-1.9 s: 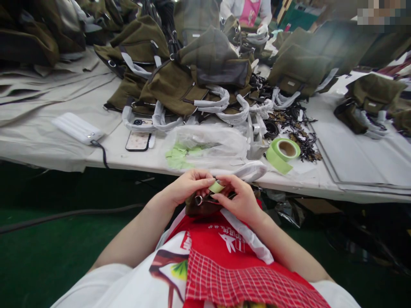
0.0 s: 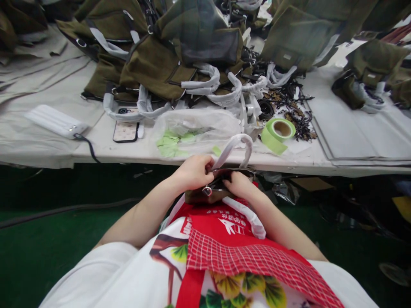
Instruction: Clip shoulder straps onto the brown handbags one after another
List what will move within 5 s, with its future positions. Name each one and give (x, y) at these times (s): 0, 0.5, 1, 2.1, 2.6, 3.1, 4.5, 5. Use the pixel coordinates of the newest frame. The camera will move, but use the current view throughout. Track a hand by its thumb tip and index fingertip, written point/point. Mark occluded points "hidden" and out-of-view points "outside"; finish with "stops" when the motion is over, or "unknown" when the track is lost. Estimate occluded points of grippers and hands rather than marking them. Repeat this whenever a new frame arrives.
olive-brown handbag with wrapped handles: (211, 192) (211, 193) (212, 186) (222, 194) (224, 191) (227, 188) (232, 200) (223, 200)
left hand: (211, 175)/(213, 173) (211, 178)/(214, 177) (224, 186)/(235, 177) (239, 173)/(231, 181) (239, 167)/(234, 173) (238, 166)/(237, 171) (245, 180)/(242, 187) (241, 181)/(238, 187)
right hand: (223, 181)/(220, 180) (218, 184)/(213, 185) (210, 179)/(208, 183) (229, 180)/(229, 185) (246, 157)/(243, 158) (240, 149)/(237, 151) (241, 169)/(235, 171) (249, 178)/(237, 168)

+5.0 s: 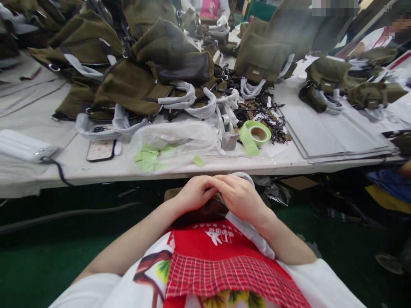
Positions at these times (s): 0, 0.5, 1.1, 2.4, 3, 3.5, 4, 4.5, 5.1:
olive-brown handbag with wrapped handles: (202, 210) (200, 206) (201, 205) (194, 207) (197, 200) (217, 185) (206, 190) (196, 198) (194, 197)
coiled dark shoulder strap: (241, 117) (241, 117) (241, 117) (241, 117) hidden hidden (247, 83) (189, 145) (188, 146)
left hand: (220, 188)/(218, 195) (212, 182)/(215, 191) (211, 180)/(213, 190) (199, 189)/(199, 189) (227, 134)/(225, 137) (250, 124)/(248, 118) (234, 103)/(237, 106) (179, 144)/(189, 147) (173, 133)/(182, 131)
right hand: (225, 184)/(213, 176) (221, 187)/(221, 193) (227, 187)/(228, 194) (213, 190)/(211, 194) (217, 182)/(212, 188) (230, 185)/(222, 192) (225, 184)/(219, 191) (216, 190)/(212, 196) (216, 191)/(214, 197)

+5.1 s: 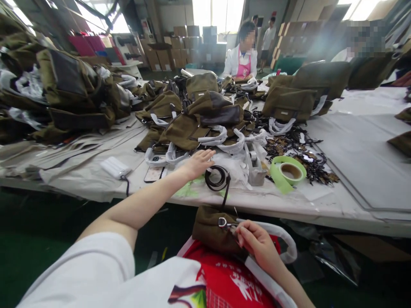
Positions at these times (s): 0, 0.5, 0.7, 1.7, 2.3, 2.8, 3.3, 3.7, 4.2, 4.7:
olive-brown handbag with wrapped handles: (218, 231) (219, 229) (216, 226) (215, 226) (219, 225) (221, 234) (226, 237) (228, 238) (233, 241) (231, 252)
coiled dark shoulder strap: (217, 178) (225, 182) (231, 193) (234, 192) (237, 195) (242, 202) (242, 200) (243, 199) (245, 208) (249, 226)
left hand: (206, 166)/(213, 164) (211, 184)/(207, 184) (218, 196)/(216, 203) (219, 198)/(221, 205) (229, 198)/(228, 203) (236, 214)/(235, 218) (237, 213)/(237, 221) (238, 212)/(238, 221) (237, 206)/(236, 211) (245, 235)/(246, 218)
right hand: (241, 229)/(239, 236) (239, 218)/(237, 224) (229, 206)/(229, 213) (224, 208)/(226, 215) (232, 220)/(235, 213) (240, 219)/(240, 219) (243, 211)/(242, 216) (241, 212)/(240, 216) (258, 205)/(260, 205) (257, 203)/(245, 214)

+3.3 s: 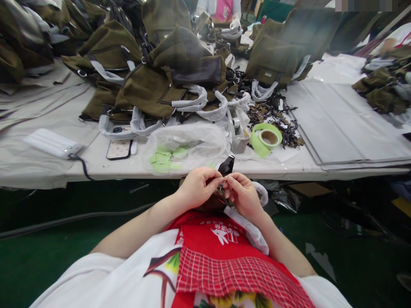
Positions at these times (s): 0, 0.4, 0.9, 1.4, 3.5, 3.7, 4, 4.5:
olive-brown handbag with wrapped handles: (212, 203) (214, 203) (219, 204) (217, 213) (214, 206) (206, 193) (201, 184) (193, 185)
coiled dark shoulder strap: (226, 167) (227, 167) (229, 174) (231, 189) hidden hidden hidden hidden
left hand: (222, 180)/(222, 187) (223, 179)/(222, 187) (221, 173)/(220, 178) (229, 197)/(229, 183) (213, 179)/(212, 184) (206, 170)/(204, 173) (191, 165)/(192, 165) (167, 160)/(175, 161)
right hand: (228, 177)/(227, 182) (226, 178)/(225, 182) (240, 170)/(241, 170) (238, 169)/(228, 179) unknown

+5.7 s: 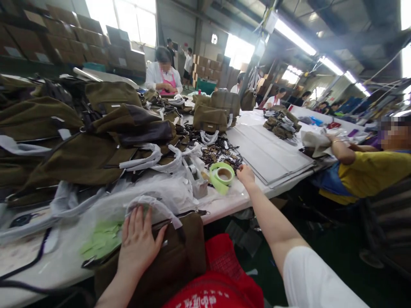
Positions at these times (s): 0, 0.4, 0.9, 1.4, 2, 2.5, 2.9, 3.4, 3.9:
leopard-print charm with braided cord: hidden hidden (245, 192) (203, 260) (196, 260) (192, 262) (198, 249) (205, 251) (197, 244)
left hand: (162, 225)/(149, 207) (162, 225)/(150, 209) (187, 233)/(181, 208) (202, 255)/(212, 260) (198, 255)/(200, 257) (198, 252)/(198, 259) (197, 250)/(201, 234) (202, 244)/(202, 250) (178, 220)/(175, 219)
right hand: (237, 170)/(238, 170) (238, 171)/(239, 171) (250, 176)/(248, 177) (232, 208)/(231, 210) (229, 219)/(226, 216) (212, 249)/(203, 245) (205, 249)/(200, 251) (205, 247)/(205, 253) (205, 236)/(209, 247)

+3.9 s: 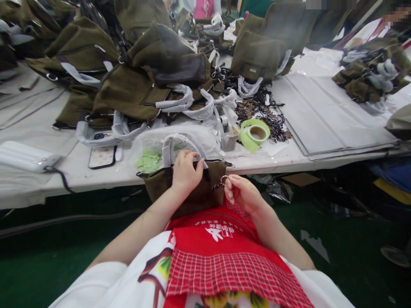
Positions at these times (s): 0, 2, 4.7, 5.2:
olive-brown handbag with wrapped handles: (189, 187) (189, 184) hidden (289, 130)
olive-brown handbag with wrapped handles: (127, 91) (127, 91) (127, 91) (119, 89)
left hand: (205, 162)/(202, 160) (210, 171)/(209, 176) (184, 146)/(183, 140) (160, 103)/(152, 99)

